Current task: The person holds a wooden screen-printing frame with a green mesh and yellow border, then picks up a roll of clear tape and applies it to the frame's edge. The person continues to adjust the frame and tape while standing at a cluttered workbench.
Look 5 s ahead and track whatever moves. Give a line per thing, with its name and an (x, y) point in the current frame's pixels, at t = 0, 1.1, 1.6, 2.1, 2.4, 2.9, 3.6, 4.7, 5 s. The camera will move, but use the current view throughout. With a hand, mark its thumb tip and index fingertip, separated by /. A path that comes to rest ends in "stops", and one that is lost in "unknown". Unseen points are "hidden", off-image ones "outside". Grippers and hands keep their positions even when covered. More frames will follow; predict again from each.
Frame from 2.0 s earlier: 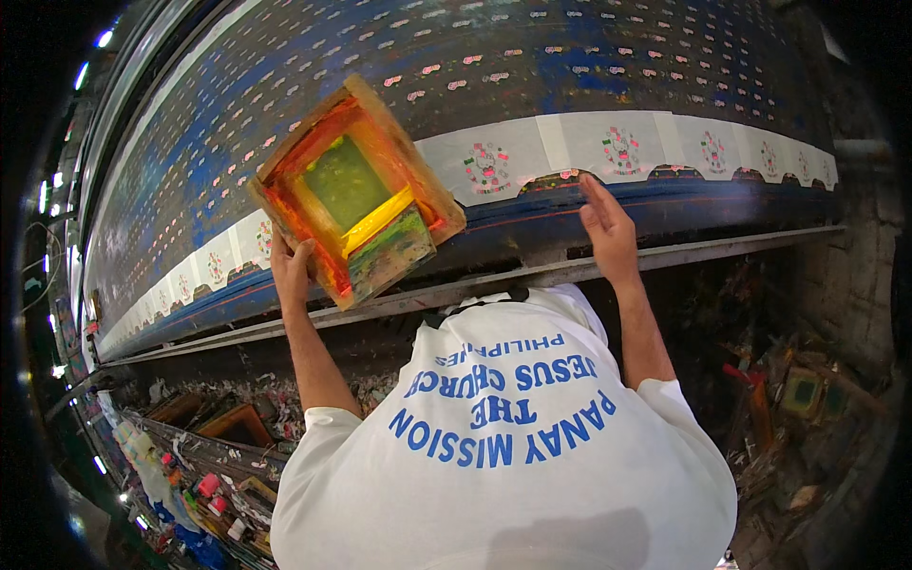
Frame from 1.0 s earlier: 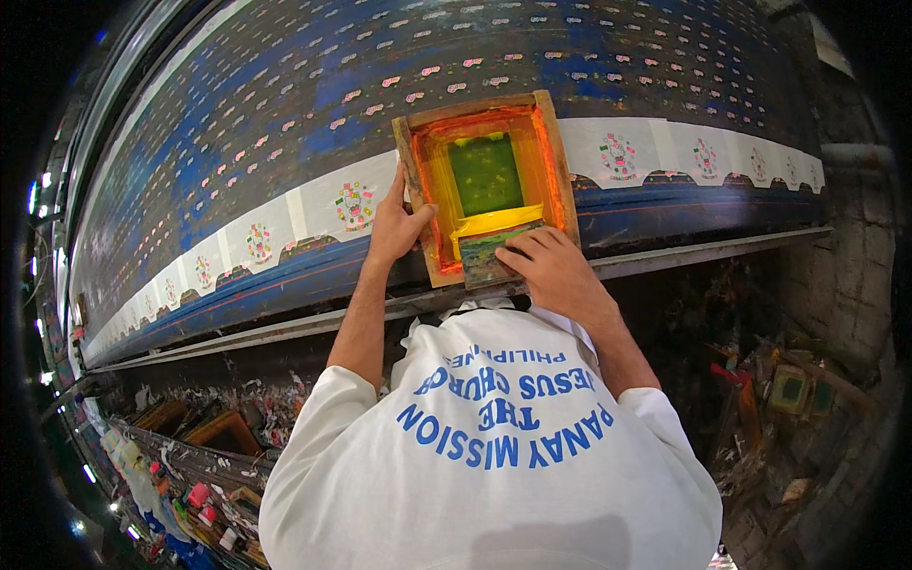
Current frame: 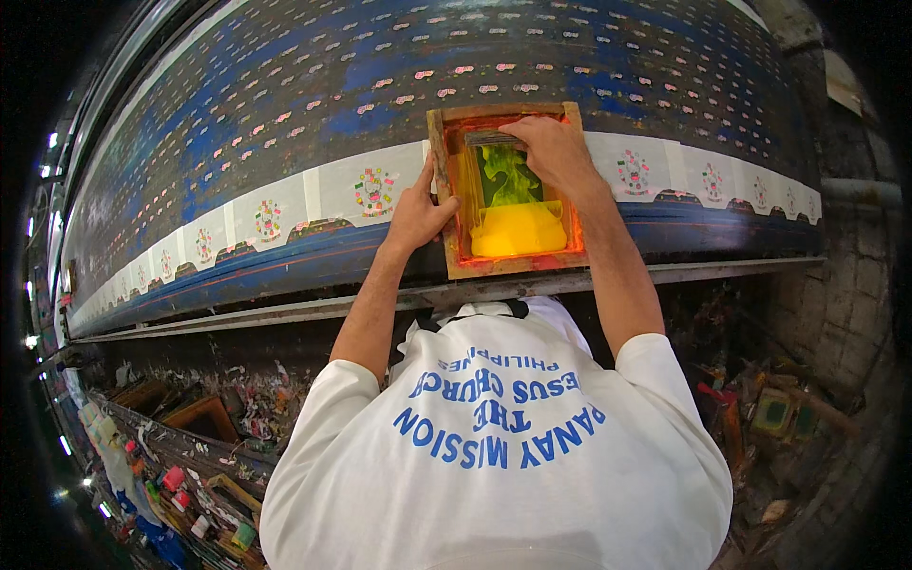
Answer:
wooden screen-printing frame with green mesh: (510, 188) (512, 189) (537, 180) (628, 185) (620, 185) (615, 183) (623, 188) (632, 185) (689, 187)
paint-stained squeegee: (499, 140) (513, 224) (543, 227) (636, 226) (635, 228) (624, 156) (632, 170) (640, 225) (695, 228)
left hand: (455, 199)/(431, 147) (456, 203)/(423, 161) (475, 194)/(442, 137) (581, 192)/(551, 142) (580, 194)/(554, 143) (573, 192)/(550, 142) (580, 196)/(553, 144) (582, 193)/(553, 140) (648, 200)/(628, 144)
right hand: (527, 146)/(507, 131) (544, 232)/(521, 215) (568, 244)/(548, 216) (654, 248)/(641, 220) (652, 250)/(640, 221) (649, 170)/(633, 149) (662, 182)/(639, 162) (663, 244)/(648, 218) (714, 245)/(703, 222)

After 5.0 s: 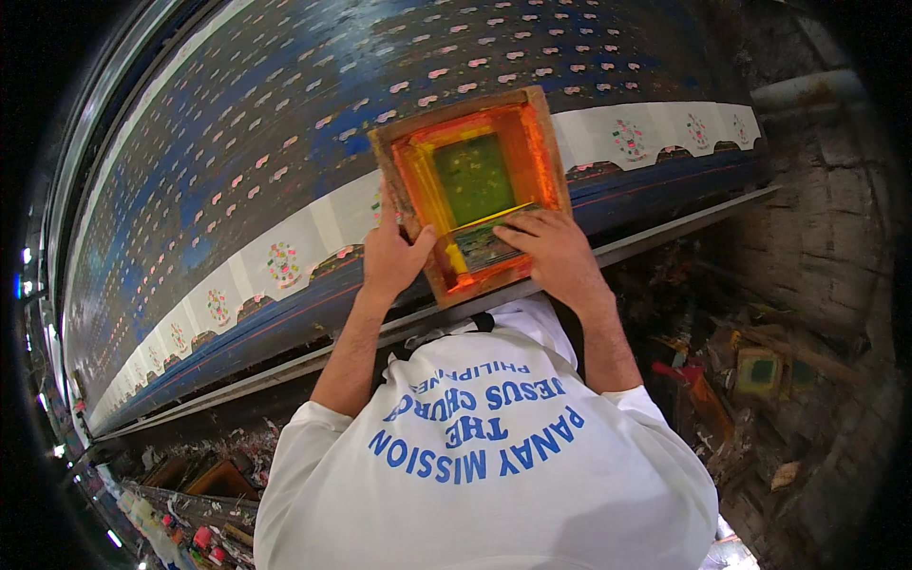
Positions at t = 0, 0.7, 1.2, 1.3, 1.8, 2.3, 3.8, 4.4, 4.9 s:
wooden screen-printing frame with green mesh: (473, 191) (522, 177) (519, 181) (521, 180) (392, 200) (367, 238) (521, 177) stops
paint-stained squeegee: (492, 241) (546, 223) (552, 237) (557, 237) (442, 249) (422, 275) (553, 241) stops
left hand: (426, 229)/(382, 179) (465, 206)/(427, 163) (471, 205)/(431, 163) (470, 204)/(429, 162) (350, 258)/(313, 234) (337, 301)/(300, 286) (471, 208)/(431, 162) stops
right hand: (533, 250)/(501, 229) (573, 239)/(548, 214) (574, 253)/(553, 227) (573, 252)/(557, 226) (571, 171)/(574, 160) (471, 175)/(453, 174) (613, 110)/(580, 117) (603, 106)/(576, 124) (603, 110)/(577, 125)

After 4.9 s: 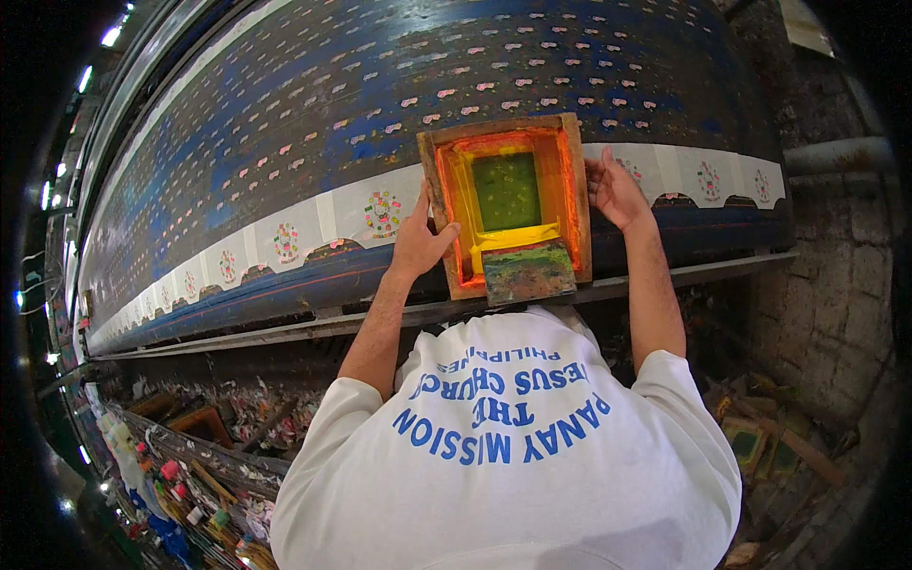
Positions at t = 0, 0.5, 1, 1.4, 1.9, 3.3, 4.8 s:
wooden screen-printing frame with green mesh: (506, 205) (507, 204) (507, 202) (450, 199) (432, 198) (508, 204) (511, 206)
paint-stained squeegee: (527, 269) (527, 270) (527, 270) (475, 267) (461, 260) (516, 238) (516, 241)
left hand: (454, 225)/(420, 175) (454, 225)/(422, 178) (452, 224)/(421, 175) (391, 229)/(365, 188) (377, 232)/(350, 194) (460, 220)/(429, 173) (463, 217)/(430, 178)
right hand: (605, 147)/(577, 159) (603, 144)/(575, 158) (617, 136)/(580, 139) (600, 188)/(568, 198) (607, 237)/(601, 228) (550, 244)/(530, 229) (548, 249)/(527, 231)

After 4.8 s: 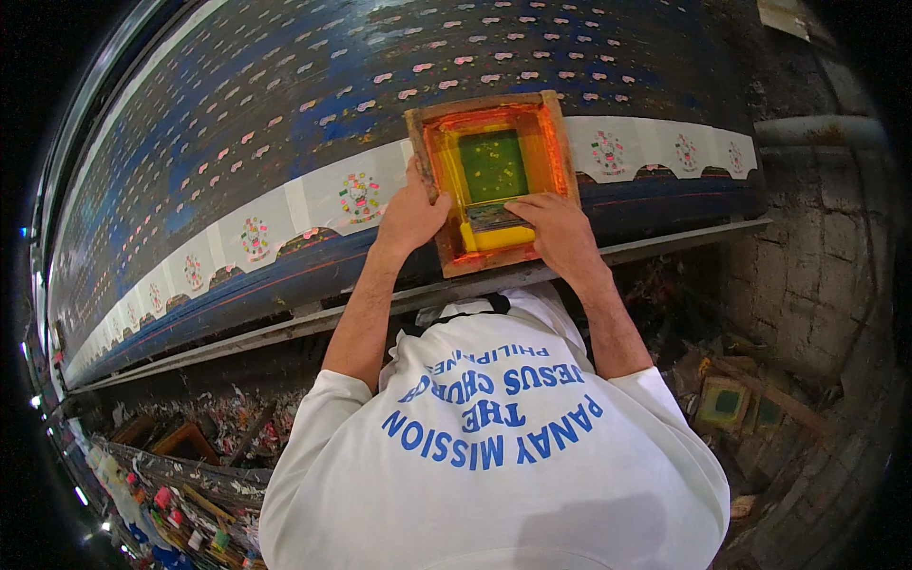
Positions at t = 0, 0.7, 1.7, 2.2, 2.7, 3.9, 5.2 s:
wooden screen-printing frame with green mesh: (493, 181) (588, 167) (606, 158) (505, 178) (487, 180) (190, 182) (507, 260)
paint-stained squeegee: (503, 217) (603, 207) (628, 209) (524, 252) (491, 277) hidden hidden
left hand: (444, 194)/(406, 156) (529, 180)/(499, 121) (541, 176)/(514, 127) (453, 207)/(425, 164) (448, 202)/(421, 160) (335, 234)/(272, 172) (297, 299)/(245, 230)
right hand: (537, 223)/(514, 205) (629, 223)/(613, 200) (648, 228)/(632, 204) (626, 151)/(619, 134) (624, 198)/(613, 178) (798, 283)/(851, 154) (856, 191)/(856, 114)

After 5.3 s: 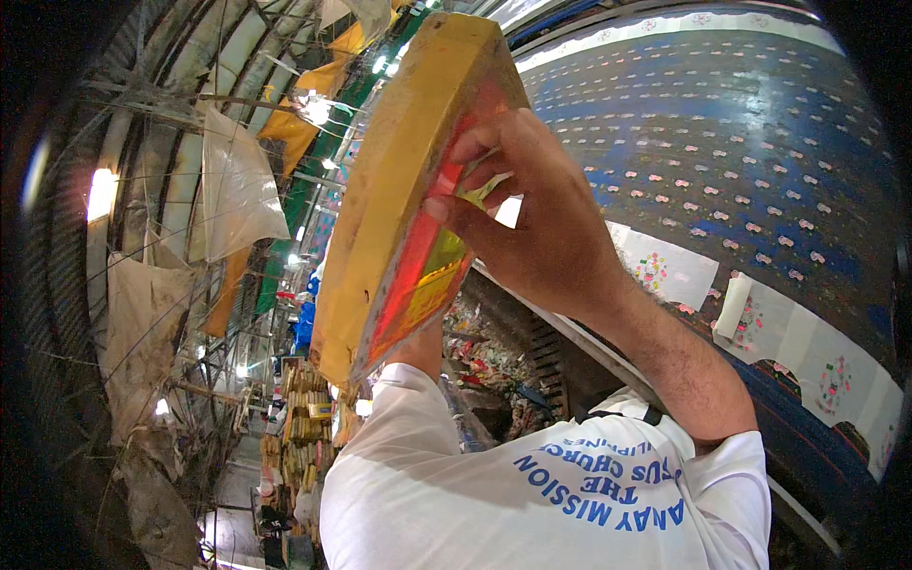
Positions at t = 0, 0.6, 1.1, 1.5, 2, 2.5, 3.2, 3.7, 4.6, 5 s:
wooden screen-printing frame with green mesh: (420, 207) (430, 204) (430, 218) (487, 244) (491, 312) (435, 348) (409, 294) (400, 265) (380, 243) (377, 238)
paint-stained squeegee: hidden hidden hidden (451, 315) (502, 350) (446, 372) (421, 298) (408, 266) (385, 241) (381, 237)
left hand: (453, 225)/(471, 200) (454, 224)/(472, 201) (452, 238)/(469, 215) (452, 264)/(466, 239) (462, 333)/(458, 314) (419, 372)/(412, 366) (400, 317)/(396, 319) (395, 283)/(392, 287) (376, 256)/(371, 261) (373, 249)/(370, 253)
right hand: (438, 209)/(461, 160) (459, 194)/(471, 153) (455, 203)/(470, 165) (488, 247)/(502, 198) (508, 278)/(519, 264) (445, 317)/(454, 316) (414, 266)/(420, 272) (403, 240)/(409, 246) (379, 227)/(386, 230) (377, 223)/(383, 226)

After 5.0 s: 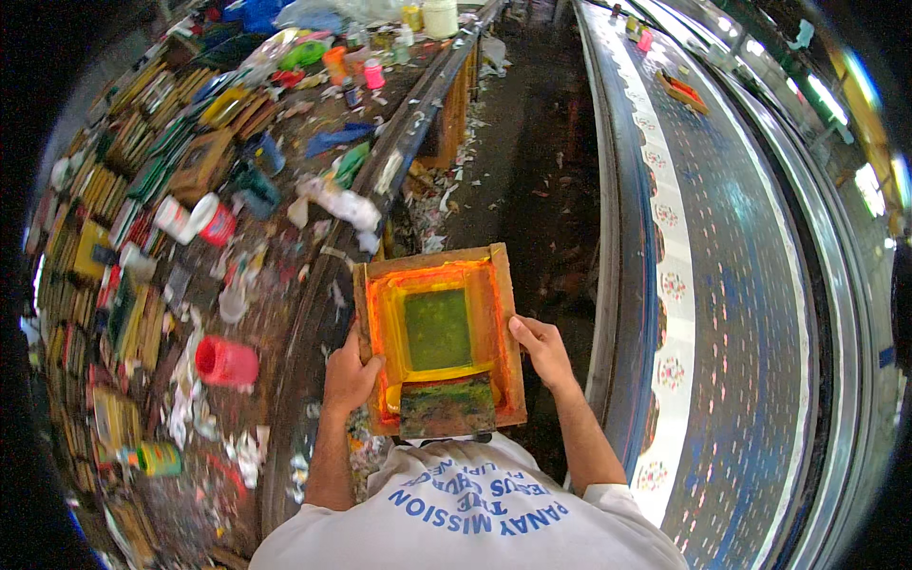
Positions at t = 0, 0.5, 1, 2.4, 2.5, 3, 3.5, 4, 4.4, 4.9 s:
wooden screen-printing frame with green mesh: (439, 341) (511, 179) (521, 96) (547, 26) (548, 25) (563, 22) (581, 25) (584, 35) stops
paint-stained squeegee: (447, 406) (504, 228) (519, 124) (542, 38) (542, 35) (546, 25) (568, 18) (582, 30) (584, 37) (585, 37)
left hand: (382, 355)/(361, 316) (472, 156)/(455, 143) (497, 74)/(485, 59) (535, 10)/(530, 7) (536, 10)/(531, 6) (557, 7)/(558, 8) (589, 13)/(592, 14) (600, 27)/(604, 30) (600, 30)/(605, 34) (630, 44)/(636, 46)
right hand: (514, 317)/(506, 315) (569, 163)/(558, 171) (565, 82)/(558, 91) (572, 23)/(567, 27) (571, 21)/(567, 26) (577, 18)/(575, 23) (567, 17)/(569, 21) (566, 23)/(569, 27) (564, 29)/(568, 33) (556, 27)/(558, 31)

